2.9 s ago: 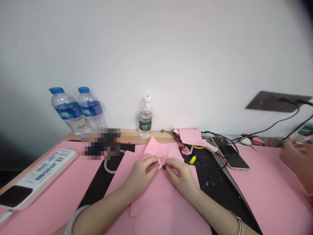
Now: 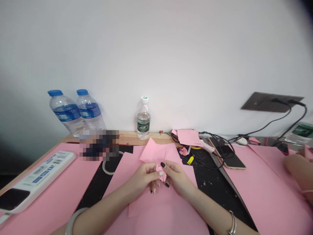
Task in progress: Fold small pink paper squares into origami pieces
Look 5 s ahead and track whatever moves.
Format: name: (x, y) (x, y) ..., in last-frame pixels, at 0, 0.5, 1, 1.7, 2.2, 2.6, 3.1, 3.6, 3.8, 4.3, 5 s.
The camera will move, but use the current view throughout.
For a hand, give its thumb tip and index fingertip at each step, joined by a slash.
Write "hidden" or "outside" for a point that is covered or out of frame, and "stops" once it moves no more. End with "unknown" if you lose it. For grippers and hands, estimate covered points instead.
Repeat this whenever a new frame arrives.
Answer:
left hand: (164, 171)/(160, 178) (159, 165)/(152, 177) (158, 165)/(152, 177) (158, 166)/(152, 176) (159, 166)/(152, 177) (159, 167)/(152, 178) (165, 172)/(158, 182) (159, 179)/(157, 181) (155, 177)/(157, 179) (157, 171)/(155, 173) (158, 175)/(157, 180)
right hand: (162, 163)/(163, 174) (161, 166)/(157, 157) (160, 166)/(154, 157) (160, 164)/(161, 171) (161, 164)/(157, 166) (161, 165)/(161, 173) (164, 160)/(168, 170) (162, 162)/(167, 172) (162, 162)/(167, 172) (164, 164)/(168, 173) (166, 167)/(168, 175)

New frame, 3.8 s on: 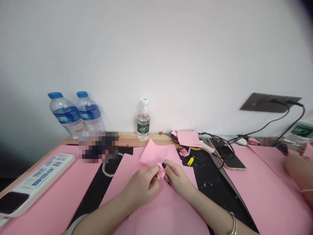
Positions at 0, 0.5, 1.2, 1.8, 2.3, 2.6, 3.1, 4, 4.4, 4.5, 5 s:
left hand: (156, 178)/(157, 181) (157, 173)/(155, 174) (158, 176)/(157, 182) (159, 169)/(160, 170) (160, 167)/(158, 164) (160, 164)/(157, 168) (161, 167)/(156, 178) (161, 166)/(159, 179) (162, 165)/(160, 177) (165, 168)/(161, 177) (157, 174)/(161, 176)

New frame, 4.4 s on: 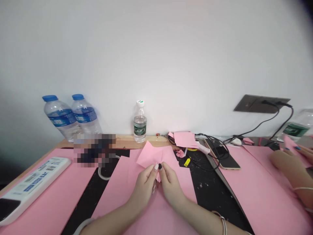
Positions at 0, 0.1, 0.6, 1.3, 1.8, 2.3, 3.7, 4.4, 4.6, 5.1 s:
small folded pink origami piece: (158, 174) (160, 170) (160, 171) (159, 169) (155, 174) (156, 170) (156, 167) (155, 172) (155, 171) (157, 168)
left hand: (158, 166)/(157, 179) (161, 169)/(158, 179) (153, 176)/(157, 177) (157, 168)/(157, 175) (159, 172)/(156, 181) (155, 167)/(152, 178) (153, 166)/(154, 163) (157, 171)/(156, 173) (157, 170)/(157, 172) (159, 167)/(155, 171)
right hand: (160, 165)/(161, 176) (161, 163)/(163, 174) (162, 163)/(164, 173) (162, 166)/(165, 175) (160, 172)/(162, 180) (160, 171)/(159, 180) (157, 167)/(161, 170) (160, 171)/(160, 174) (160, 171)/(159, 172) (161, 171)/(159, 168)

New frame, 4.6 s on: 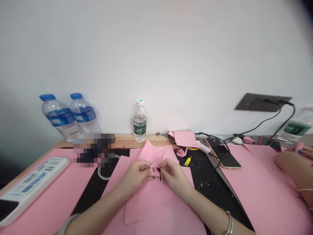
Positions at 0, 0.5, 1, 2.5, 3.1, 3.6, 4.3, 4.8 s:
small folded pink origami piece: (155, 171) (157, 168) (157, 168) (158, 169) (155, 172) (157, 173) (159, 170) (182, 139)
left hand: (157, 170)/(157, 172) (159, 167)/(155, 171) (160, 168)/(163, 165) (157, 166)/(159, 168) (155, 163)/(156, 175) (162, 174)/(165, 175) (162, 175)/(160, 174) (152, 162)/(153, 161)
right hand: (160, 170)/(159, 172) (162, 170)/(159, 168) (163, 170)/(161, 167) (164, 170)/(160, 169) (161, 174)/(156, 170) (159, 169)/(160, 174) (161, 162)/(163, 165) (183, 147)/(182, 149)

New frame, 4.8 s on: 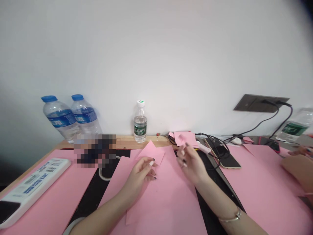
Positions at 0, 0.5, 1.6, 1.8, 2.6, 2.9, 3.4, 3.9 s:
creased pink paper square: (151, 152) (151, 153) (156, 164) (157, 165) (159, 171) (157, 168) (156, 168) (155, 164)
left hand: (153, 162)/(154, 161) (150, 164)/(153, 162) (154, 162)/(154, 164) (156, 165)/(156, 168) (147, 164)/(154, 167) (156, 168)/(155, 163) (157, 172)/(158, 161) (153, 164)/(155, 157)
right hand: (184, 147)/(182, 149) (175, 151)/(174, 153) (162, 164)/(161, 163) (161, 167)/(158, 162) (170, 159)/(166, 166) (161, 169)/(160, 159) (164, 163)/(164, 156) (163, 162)/(171, 166)

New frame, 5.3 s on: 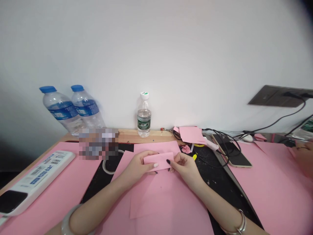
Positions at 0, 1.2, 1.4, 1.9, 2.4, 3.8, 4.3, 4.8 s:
creased pink paper square: (159, 161) (161, 167) (163, 171) (162, 175) (162, 175) (162, 170) (164, 167) (168, 160)
left hand: (160, 165)/(159, 156) (160, 170)/(162, 161) (160, 173)/(165, 163) (161, 172)/(159, 171) (162, 172)/(158, 172) (159, 162)/(160, 167) (158, 160)/(158, 167) (160, 165)/(156, 147)
right hand: (168, 160)/(175, 166) (166, 166)/(170, 157) (166, 170)/(166, 168) (165, 168)/(164, 172) (166, 166)/(163, 171) (170, 159)/(178, 167) (174, 155)/(180, 165) (177, 150)/(176, 157)

